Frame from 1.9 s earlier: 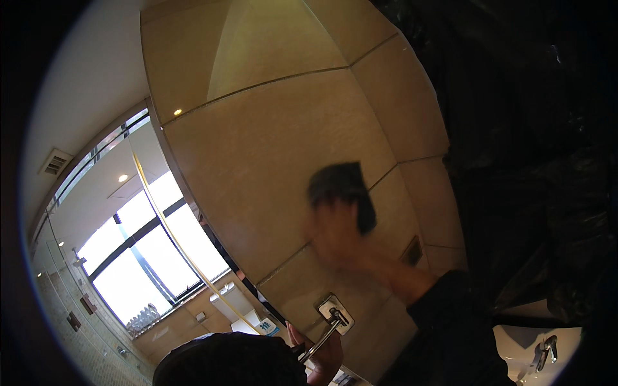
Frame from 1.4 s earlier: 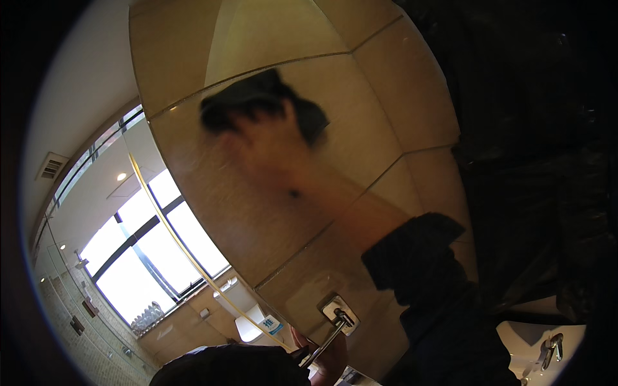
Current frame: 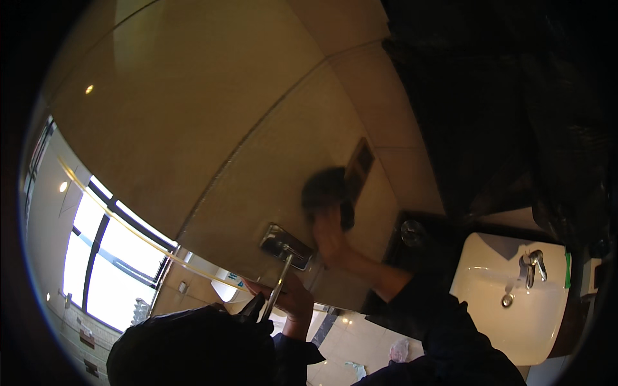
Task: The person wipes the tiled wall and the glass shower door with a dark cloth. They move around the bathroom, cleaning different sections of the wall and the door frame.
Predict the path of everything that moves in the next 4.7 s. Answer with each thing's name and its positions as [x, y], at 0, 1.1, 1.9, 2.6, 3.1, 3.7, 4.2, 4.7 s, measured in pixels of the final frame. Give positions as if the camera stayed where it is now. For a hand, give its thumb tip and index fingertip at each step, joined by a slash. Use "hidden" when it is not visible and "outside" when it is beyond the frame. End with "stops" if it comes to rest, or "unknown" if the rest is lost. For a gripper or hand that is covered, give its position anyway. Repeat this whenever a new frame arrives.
dark grey cloth: [327, 194] [374, 263] [341, 263] [384, 252] [342, 318] [391, 337] [396, 335] [401, 326]
round swing-arm mirror wrapped in black plastic: [191, 351] [191, 351] [191, 351] [191, 351] [190, 340] [224, 357] [441, 254] [387, 131]
left hand: [281, 270]/[243, 273] [279, 280]/[235, 285] [271, 284]/[232, 286] [273, 278]/[235, 280] [292, 274]/[247, 271] [299, 299]/[272, 296] [343, 271]/[331, 252] [354, 243]/[337, 213]
right hand: [312, 225]/[309, 209] [355, 279]/[354, 272] [322, 286]/[323, 261] [367, 256]/[366, 252] [344, 309]/[345, 309] [397, 326]/[394, 325] [400, 325]/[406, 320] [406, 313]/[408, 309]

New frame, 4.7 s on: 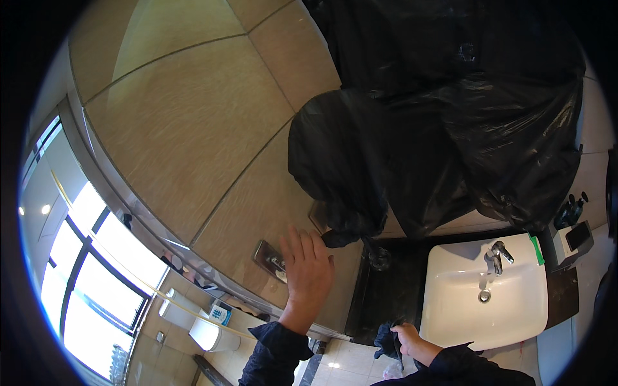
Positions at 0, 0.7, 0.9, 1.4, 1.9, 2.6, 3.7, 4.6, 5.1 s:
dark grey cloth: [387, 341] [381, 336] [381, 334] [359, 316] [299, 297] [137, 145] [235, 250] [354, 326] [268, 275]
round swing-arm mirror wrapped in black plastic: [343, 157] [301, 154] [299, 154] [297, 167] stops
left hand: [329, 259]/[312, 232] [320, 245]/[298, 216] [319, 244]/[297, 216] [322, 240]/[304, 210] [320, 341]/[297, 330] [324, 353]/[304, 345] [333, 370]/[322, 365] outside/[342, 383] [341, 382]/[332, 378]
right hand: [389, 327]/[390, 325] [383, 322]/[380, 319] [383, 321]/[380, 318] [358, 308]/[351, 301] [295, 329]/[282, 311] [146, 210]/[124, 161] [264, 285]/[232, 261] [372, 341]/[356, 329] [285, 297]/[277, 287]

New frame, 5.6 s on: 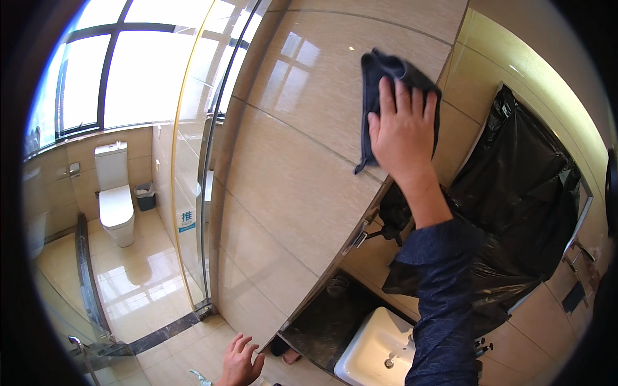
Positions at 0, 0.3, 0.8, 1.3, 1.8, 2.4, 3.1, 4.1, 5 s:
dark grey cloth: [396, 87] [328, 184] [344, 162] [335, 109] [274, 89] [252, 150] [304, 114] [292, 116] [355, 149]
left hand: [263, 357]/[257, 348] [290, 329]/[280, 307] [353, 210]/[339, 173] [360, 126]/[341, 97] [293, 108]/[286, 82] [267, 176]/[266, 152] [308, 141]/[317, 119] [303, 141]/[309, 118] [366, 178]/[372, 152]
right hand: [373, 113]/[387, 81] [315, 210]/[316, 180] [349, 204]/[349, 182] [366, 199]/[402, 164] [358, 192]/[403, 164] [385, 193]/[416, 168] [392, 189]/[415, 168] [375, 193]/[414, 171] [398, 203]/[418, 169]

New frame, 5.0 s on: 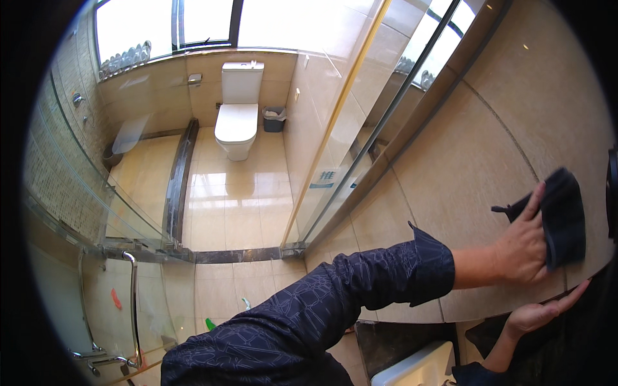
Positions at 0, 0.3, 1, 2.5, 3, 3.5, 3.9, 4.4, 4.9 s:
dark grey cloth: [559, 218] [524, 281] [411, 163] [414, 287] [460, 162] [388, 272] [463, 296] [429, 318] [432, 284]
left hand: [552, 262]/[569, 234] [506, 314]/[526, 294] [428, 199]/[419, 163] [419, 311]/[430, 294] [473, 202]/[471, 166] [403, 295]/[394, 268] [459, 326]/[474, 313] [422, 336]/[438, 327] [433, 311]/[444, 294]
right hand: [557, 313]/[585, 280] [557, 319]/[584, 277] [551, 290]/[586, 279] [550, 285]/[588, 277] [550, 284]/[589, 277] [547, 284]/[585, 279] [550, 287]/[586, 279] [557, 296]/[588, 276] [554, 289]/[588, 275]

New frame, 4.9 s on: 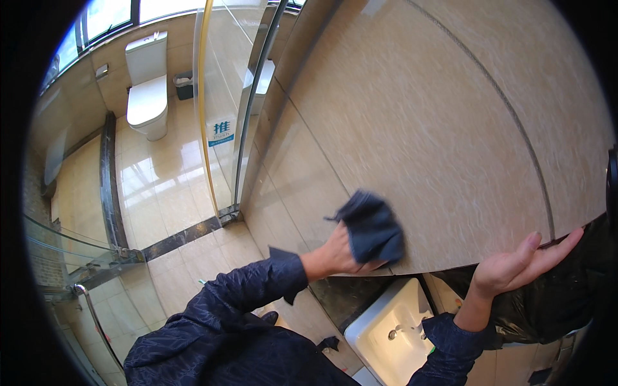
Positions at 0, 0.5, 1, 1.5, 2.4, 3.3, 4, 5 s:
dark grey cloth: [371, 228] [334, 242] [290, 130] [310, 232] [321, 248] [311, 260] [281, 201] [280, 175]
left hand: [380, 259]/[388, 237] [352, 265]/[353, 254] [315, 157]/[296, 128] [331, 250]/[314, 225] [344, 271]/[330, 244] [338, 276]/[325, 259] [313, 214]/[296, 196] [305, 187]/[302, 177]
right hand: [537, 236]/[579, 220] [536, 236]/[579, 222] [533, 236]/[578, 222] [533, 231]/[578, 220] [527, 232]/[573, 220] [477, 235]/[528, 245] [478, 242]/[528, 247] [462, 246]/[515, 250]

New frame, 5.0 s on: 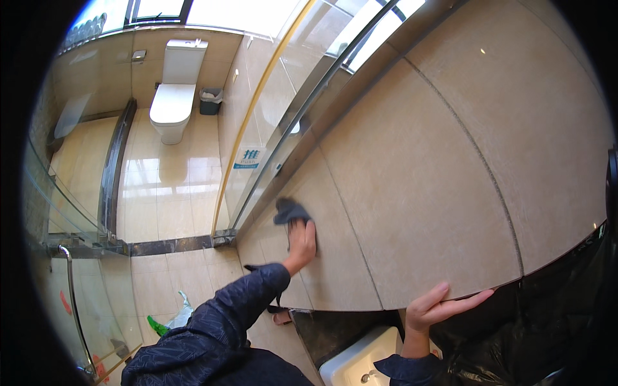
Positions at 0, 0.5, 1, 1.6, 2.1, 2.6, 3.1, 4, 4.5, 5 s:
dark grey cloth: [291, 211] [327, 193] [270, 210] [278, 236] [280, 255] [291, 291] [284, 265] [279, 257] [254, 221] [294, 296]
left hand: [312, 226]/[310, 218] [338, 224]/[341, 206] [286, 223]/[280, 212] [296, 250]/[288, 237] [297, 264]/[293, 258] [309, 292]/[301, 288] [295, 264]/[290, 264] [289, 250]/[282, 251] [262, 218]/[265, 222] [289, 273]/[307, 286]
right hand: [446, 286]/[490, 288] [444, 290]/[490, 291] [451, 297]/[496, 299] [453, 294]/[498, 293] [458, 286]/[500, 286] [452, 280]/[499, 284] [454, 281]/[498, 285] [455, 300]/[500, 301] [457, 300]/[505, 301] [448, 287]/[500, 292]

